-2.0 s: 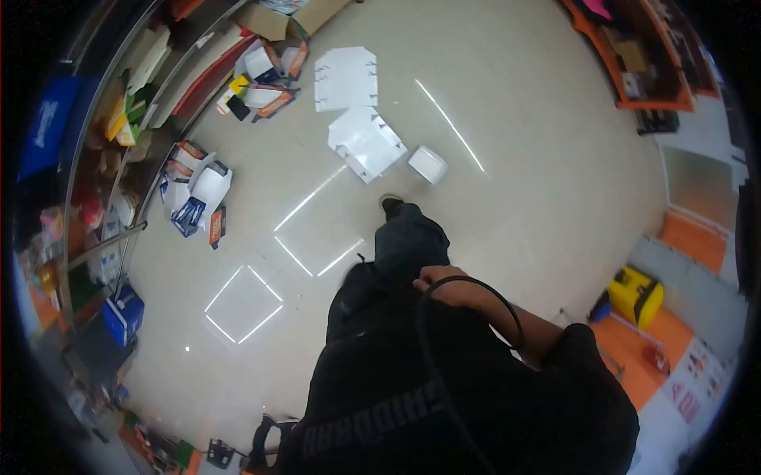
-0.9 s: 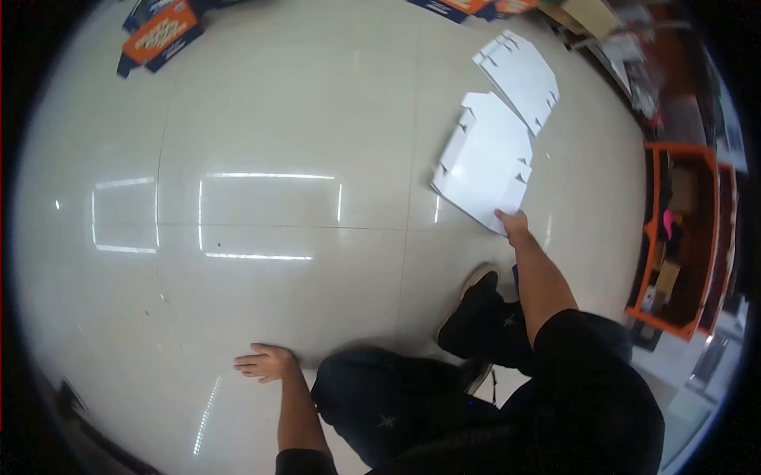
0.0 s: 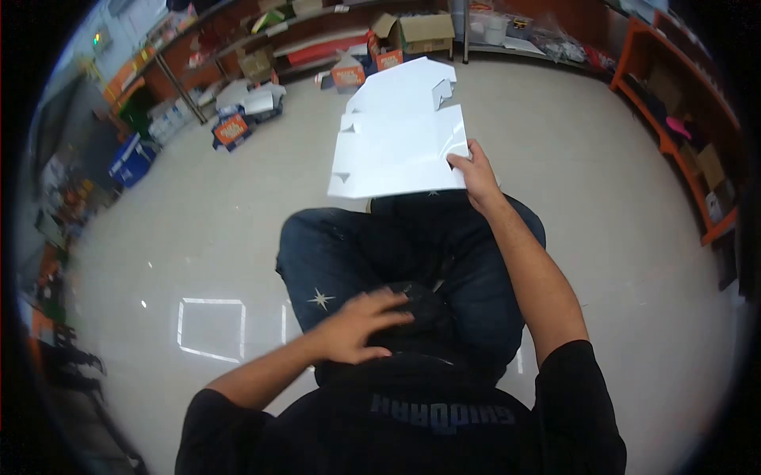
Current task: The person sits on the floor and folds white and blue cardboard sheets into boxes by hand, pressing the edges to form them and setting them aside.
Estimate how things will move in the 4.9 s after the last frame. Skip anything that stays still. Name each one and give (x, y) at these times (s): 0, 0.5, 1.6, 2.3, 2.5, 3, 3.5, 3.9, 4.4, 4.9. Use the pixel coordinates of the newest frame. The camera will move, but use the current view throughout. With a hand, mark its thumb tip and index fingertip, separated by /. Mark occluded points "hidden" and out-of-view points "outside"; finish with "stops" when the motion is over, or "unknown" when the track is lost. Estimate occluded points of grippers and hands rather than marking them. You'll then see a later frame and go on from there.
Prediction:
stack of flat white cardboard box blanks: (398, 133) (397, 142) (386, 125) (354, 148) (355, 152) (389, 156) (419, 155) (415, 155) (390, 154) (400, 147)
partly folded blue, orange and white box: (480, 195) (480, 195) (480, 195) (462, 156) (452, 108) (430, 110) stops
white and blue cardboard box blank: hidden hidden hidden hidden hidden hidden hidden (412, 144) (490, 143) (408, 125)
left hand: (385, 342)/(399, 303) (405, 308)/(403, 301) (358, 154)/(360, 159) (335, 157)/(338, 162) (334, 157)/(337, 162) (360, 155)/(359, 162) (356, 148)/(374, 158) (356, 152)/(364, 157) (359, 156)/(364, 165) (379, 163)/(375, 135)
right hand: (444, 152)/(446, 142) (445, 161)/(447, 152) (436, 148)/(441, 144) (470, 130)/(470, 130) (458, 110)/(456, 108) (418, 150)/(425, 151) (444, 156)/(446, 157) (462, 150)/(467, 149) (508, 154)/(509, 156) (445, 125)/(450, 123)

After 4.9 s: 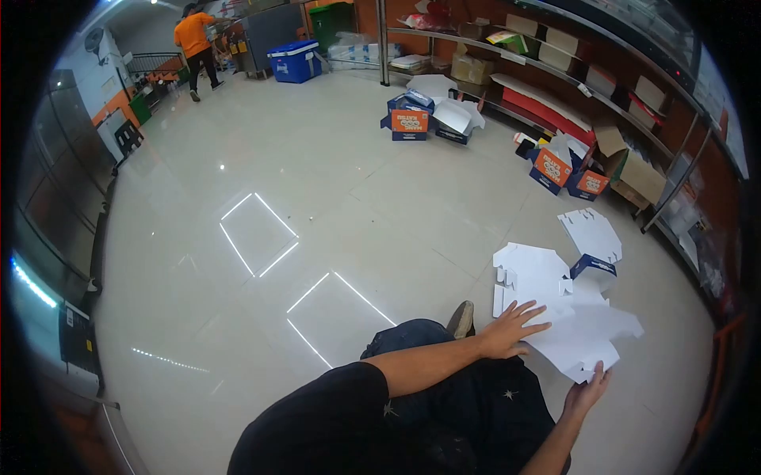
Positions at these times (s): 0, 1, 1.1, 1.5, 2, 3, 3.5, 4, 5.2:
white and blue cardboard box blank: (580, 332) (543, 323) (550, 335) (566, 339) (566, 343) (562, 341) (535, 309) (555, 332) (567, 343)
left hand: (524, 346)/(547, 319) (533, 318)/(557, 319) (544, 317)/(553, 318) (556, 317)/(563, 315) (566, 360)/(571, 327) (557, 375)/(565, 336) (545, 330)/(541, 305) (563, 348)/(562, 324) (539, 385)/(553, 375)
right hand: (605, 363)/(608, 356) (551, 370)/(550, 359) (546, 372)/(546, 362) (548, 385)/(553, 374) (564, 392)/(576, 379) (556, 383)/(574, 362) outside unknown

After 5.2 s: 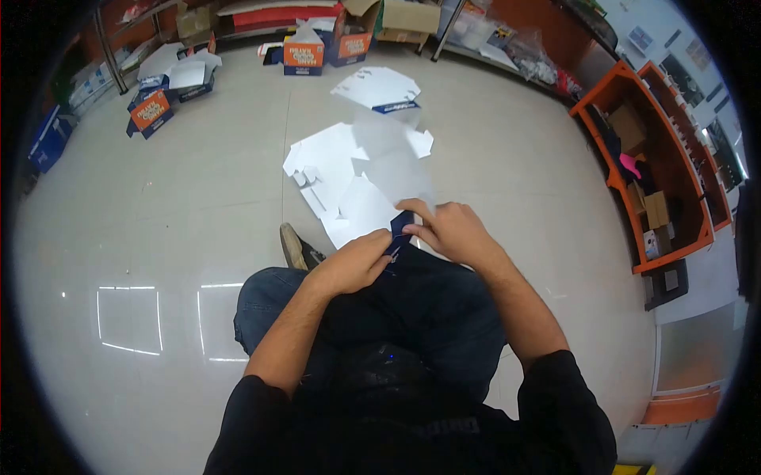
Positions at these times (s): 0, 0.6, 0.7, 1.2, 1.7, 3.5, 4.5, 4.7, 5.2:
white and blue cardboard box blank: (383, 202) (386, 247) (386, 251) (382, 264) (377, 220) (352, 214) (372, 261) (370, 268) (376, 273)
left hand: (390, 259)/(396, 240) (391, 263)/(399, 253) (390, 267)/(397, 257) (385, 266)/(384, 235) (373, 232)/(370, 211) (335, 231)/(334, 213) (376, 270)/(380, 267) (379, 278)/(381, 275) (380, 280)/(391, 264)
right hand: (410, 226)/(411, 205) (402, 243)/(405, 226) (399, 247)/(400, 226) (403, 272)/(393, 248) (394, 238)/(417, 207) (332, 257)/(330, 220) (395, 257)/(398, 248) (394, 270)/(391, 254) (410, 268)/(412, 255)

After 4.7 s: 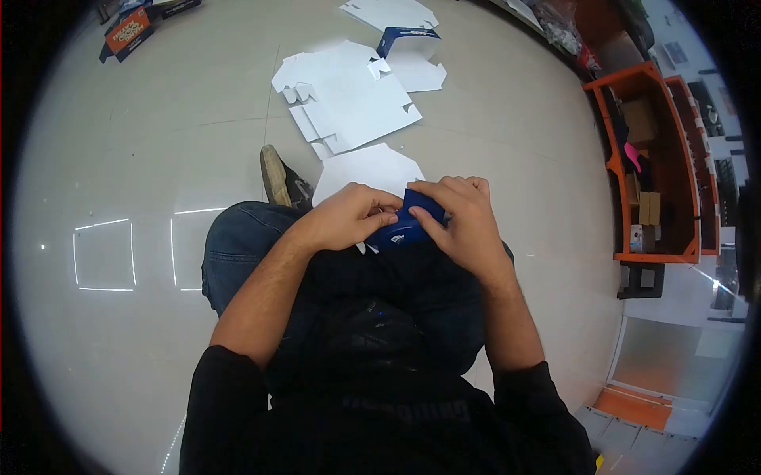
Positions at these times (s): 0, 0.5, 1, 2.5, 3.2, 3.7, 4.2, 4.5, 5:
white and blue cardboard box blank: (386, 204) (392, 212) (391, 216) (393, 146) (398, 151) (392, 151) (422, 140) (468, 131) (482, 108)
left hand: (395, 218)/(396, 214) (396, 221)/(412, 202) (400, 224)/(418, 207) (399, 190)/(405, 164) (382, 167)/(405, 162) (387, 176)/(412, 166) (377, 152)/(396, 143) (311, 95)/(322, 95) (331, 151)/(322, 134)
right hand: (420, 211)/(420, 191) (440, 212)/(445, 195) (428, 224)/(428, 205) (399, 252)/(413, 208) (426, 219)/(426, 197) (415, 202)/(412, 180) (454, 158)/(483, 132) (485, 167)/(485, 161) (474, 146)/(483, 153)

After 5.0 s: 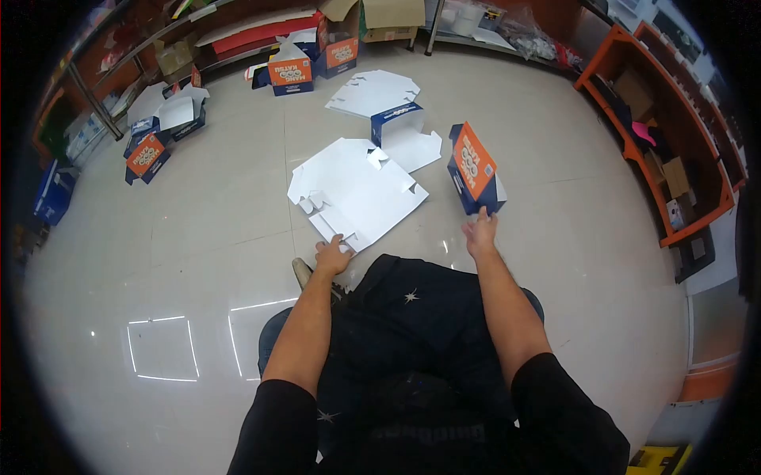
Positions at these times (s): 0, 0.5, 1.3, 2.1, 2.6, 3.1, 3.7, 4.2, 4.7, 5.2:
stack of flat white cardboard box blanks: (357, 192) (358, 202) (337, 198) (334, 204) stops
white and blue cardboard box blank: hidden (365, 196) (393, 190) (428, 211) (410, 217) (407, 224) (415, 346) (421, 363) (409, 365) (366, 296)
left hand: (354, 251)/(342, 236) (349, 239)/(346, 238) (315, 235)/(316, 235) outside outside outside/(395, 455) (437, 334)/(422, 333) (442, 371)/(419, 360) (427, 361)/(413, 352) (373, 288)/(376, 281)
right hand: (479, 209)/(491, 211) (417, 243)/(419, 213) (431, 215)/(437, 216) (480, 228)/(486, 231) (466, 227)/(474, 229) (464, 243)/(467, 242) (486, 308)/(491, 276) (468, 343)/(455, 320) (444, 367)/(425, 341) (449, 366)/(456, 345)

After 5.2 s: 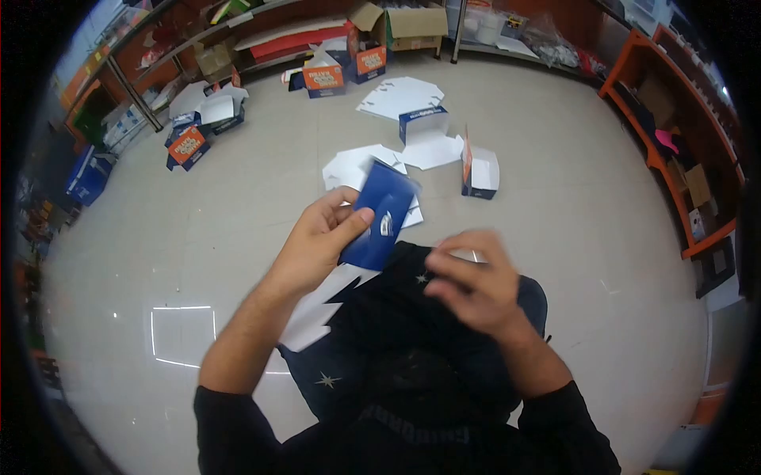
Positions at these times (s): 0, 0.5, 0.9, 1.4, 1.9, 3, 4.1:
white and blue cardboard box blank: (373, 223) (367, 211) (366, 222) (370, 225) (360, 223) (339, 218) (281, 262)
left hand: (378, 214)/(382, 215) (372, 230)/(364, 199) (370, 237)/(361, 205) (351, 231)/(351, 201) (366, 241)/(350, 205) (280, 248)/(314, 195) (252, 251)/(274, 233)
right hand: (431, 285)/(431, 257) (395, 286)/(391, 244) (402, 299)/(421, 237) (420, 291)/(409, 269) (416, 267)/(394, 252) (416, 271)/(418, 237) (351, 309)/(335, 304)

